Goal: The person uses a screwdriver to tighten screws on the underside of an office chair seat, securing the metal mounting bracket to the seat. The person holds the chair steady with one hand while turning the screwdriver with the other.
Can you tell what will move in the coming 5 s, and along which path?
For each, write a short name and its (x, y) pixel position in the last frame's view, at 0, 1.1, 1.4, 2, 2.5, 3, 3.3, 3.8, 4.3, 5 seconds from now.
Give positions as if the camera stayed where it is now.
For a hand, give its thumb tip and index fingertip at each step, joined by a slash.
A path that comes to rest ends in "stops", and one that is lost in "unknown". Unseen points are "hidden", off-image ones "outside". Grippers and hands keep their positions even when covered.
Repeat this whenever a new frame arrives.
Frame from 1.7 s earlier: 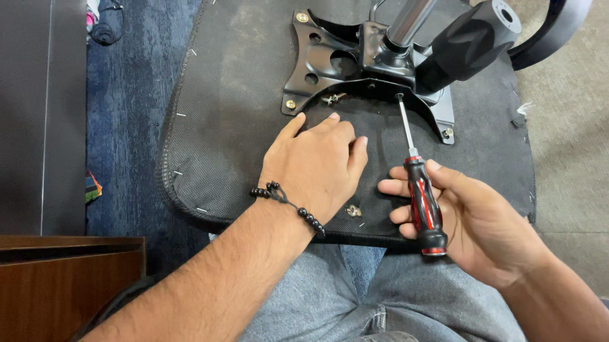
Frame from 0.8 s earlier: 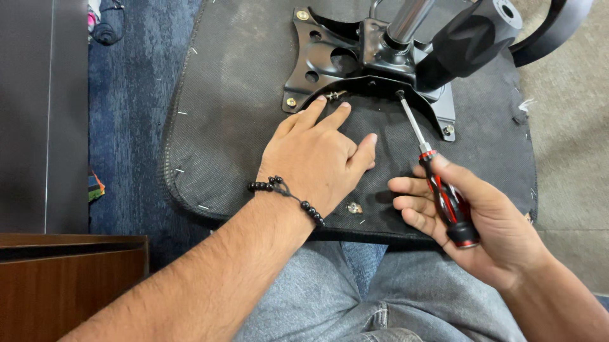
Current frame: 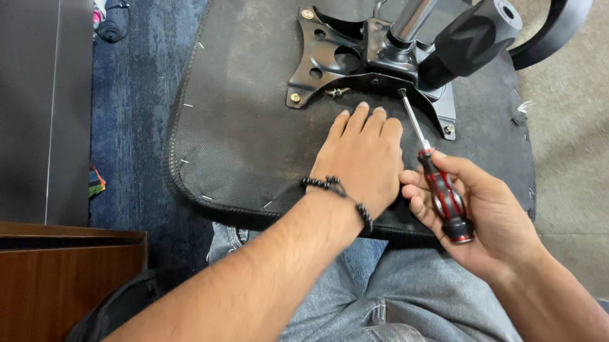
red and black screwdriver: (434, 171) (429, 173) (425, 173) (419, 174) (408, 176) (412, 179) (414, 179) (414, 177) (415, 171) (417, 172)
left hand: (397, 156)/(389, 134) (435, 131)/(411, 169) (442, 140)/(416, 169) (451, 135)/(416, 180) (415, 123)/(404, 168) (420, 127)/(400, 169) (419, 124)/(398, 159) (421, 125)/(403, 167) (431, 144)/(412, 164) (437, 145)/(409, 164)
right hand: (442, 155)/(417, 169) (440, 156)/(406, 172) (436, 162)/(407, 173) (434, 161)/(414, 155) (443, 152)/(444, 136) (426, 162)/(434, 132) (450, 154)/(462, 137) (436, 186)/(456, 153) (456, 177)/(457, 157) (465, 168)/(455, 152)

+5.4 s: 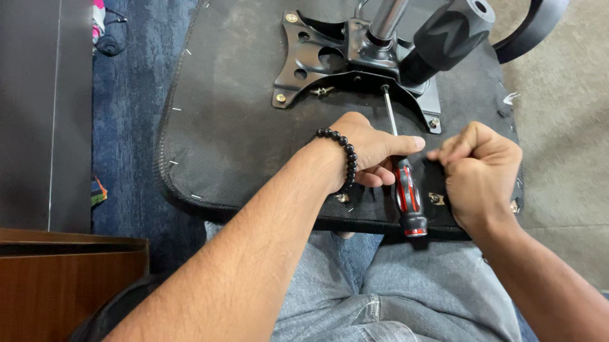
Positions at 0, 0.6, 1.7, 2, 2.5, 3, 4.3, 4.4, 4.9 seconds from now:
red and black screwdriver: (402, 169) (407, 170) (417, 168) (420, 167) (418, 171) (412, 169) (423, 169) stops
left hand: (421, 144)/(396, 165) (424, 142)/(398, 161) (427, 138)/(406, 173) (433, 138)/(390, 180) (436, 142)/(405, 175) (433, 152)/(398, 177) (441, 141)/(397, 170) (444, 139)/(397, 169) (437, 133)/(395, 163)
right hand: (453, 156)/(457, 158) (438, 153)/(428, 155) (429, 159)/(410, 134) (436, 154)/(424, 163) (425, 167)/(410, 206) (400, 172)/(403, 198) (435, 173)/(420, 191) (437, 171)/(422, 188) (430, 170)/(416, 194)

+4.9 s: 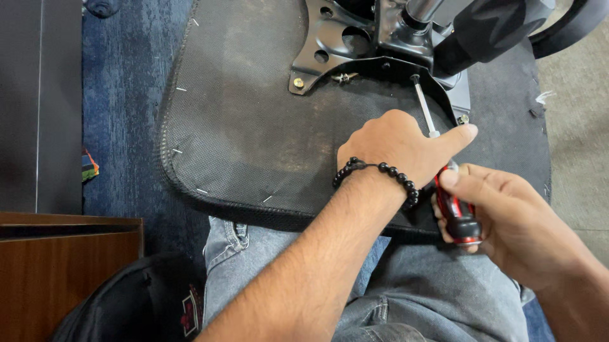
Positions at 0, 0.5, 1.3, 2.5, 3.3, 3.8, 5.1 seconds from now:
red and black screwdriver: (445, 168) (444, 169) (469, 161) (459, 159) (455, 166) (449, 169) (444, 166)
left hand: (473, 132)/(417, 161) (471, 131)/(415, 161) (459, 106)/(424, 169) (459, 146)/(454, 177) (450, 139)/(445, 174) (456, 138)/(443, 172) (471, 133)/(435, 178)
right hand: (454, 171)/(434, 196) (459, 168)/(433, 191) (487, 150)/(462, 164) (471, 140)/(453, 176) (475, 161)/(445, 181) (464, 162)/(443, 181) (467, 157)/(420, 182)

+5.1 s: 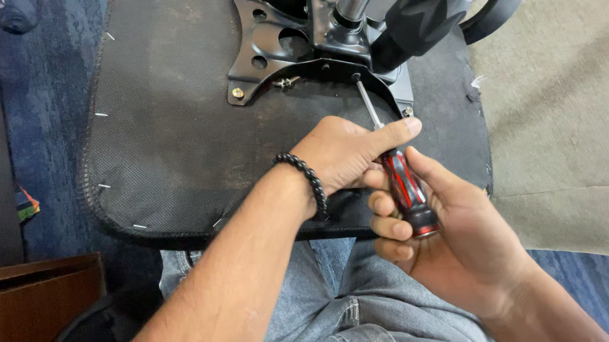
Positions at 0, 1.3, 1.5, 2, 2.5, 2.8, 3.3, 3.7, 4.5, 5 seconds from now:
red and black screwdriver: (394, 161) (399, 159) (401, 153) (400, 162) (396, 164) (390, 164) (403, 152) (401, 160) (395, 164) (395, 164)
left hand: (415, 127)/(389, 173) (418, 113)/(396, 165) (410, 118)/(400, 165) (404, 128)/(401, 171) (408, 131)/(397, 175) (406, 125)/(387, 178) (409, 113)/(393, 166) (411, 120)/(389, 171) (409, 132)/(379, 174) (408, 127)/(377, 168)
right hand: (414, 151)/(372, 181) (423, 158)/(395, 174) (417, 154)/(402, 167) (414, 148)/(383, 173) (415, 157)/(377, 196) (410, 159)/(382, 185) (420, 154)/(403, 158) (417, 160)/(387, 180) (415, 163)/(385, 187) (412, 166)/(388, 184)

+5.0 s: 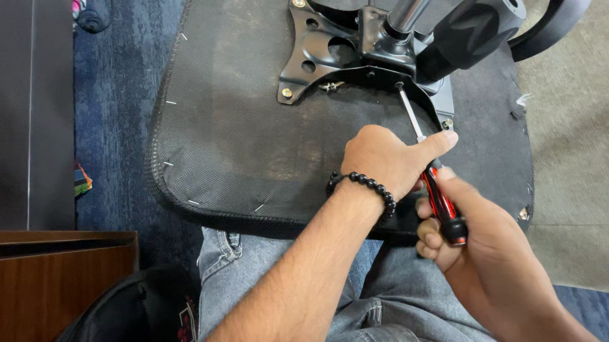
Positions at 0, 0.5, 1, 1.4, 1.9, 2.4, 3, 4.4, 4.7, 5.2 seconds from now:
red and black screwdriver: (433, 173) (437, 172) (436, 169) (430, 171) (425, 169) (423, 170) (414, 171) (437, 168) stops
left hand: (451, 138)/(413, 176) (450, 130)/(403, 151) (418, 132)/(381, 169) (409, 95)/(388, 124) (414, 94)/(388, 128) (420, 95)/(390, 125) (417, 93)/(393, 122) stops
right hand: (451, 177)/(424, 192) (442, 174)/(431, 197) (453, 158)/(424, 189) (451, 161)/(419, 195) (438, 165)/(414, 190) (431, 173)/(415, 189) (438, 162)/(403, 183) (460, 159)/(418, 182) (463, 163)/(435, 191) (466, 160)/(438, 184)

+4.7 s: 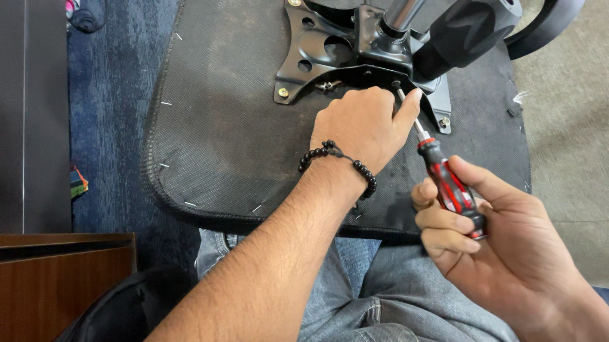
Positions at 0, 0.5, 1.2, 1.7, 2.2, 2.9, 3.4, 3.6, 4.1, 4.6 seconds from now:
red and black screwdriver: (438, 165) (438, 167) (425, 170) (427, 169) (420, 170) (430, 172) (428, 170) (418, 170) (426, 168) (438, 169)
left hand: (420, 94)/(391, 122) (419, 92)/(392, 120) (416, 94)/(389, 123) (416, 95)/(388, 123) (416, 94)/(388, 124) (423, 114)/(404, 139) (426, 114)/(404, 143) (422, 110)/(398, 136) (422, 105)/(413, 149) (458, 125)/(414, 175)
right hand: (461, 162)/(433, 191) (464, 160)/(436, 184) (446, 170)/(414, 188) (445, 176)/(417, 190) (427, 171)/(398, 190) (448, 158)/(409, 187) (444, 170)/(410, 192) (434, 177)/(406, 198) (445, 162)/(406, 192) (452, 169)/(429, 190)

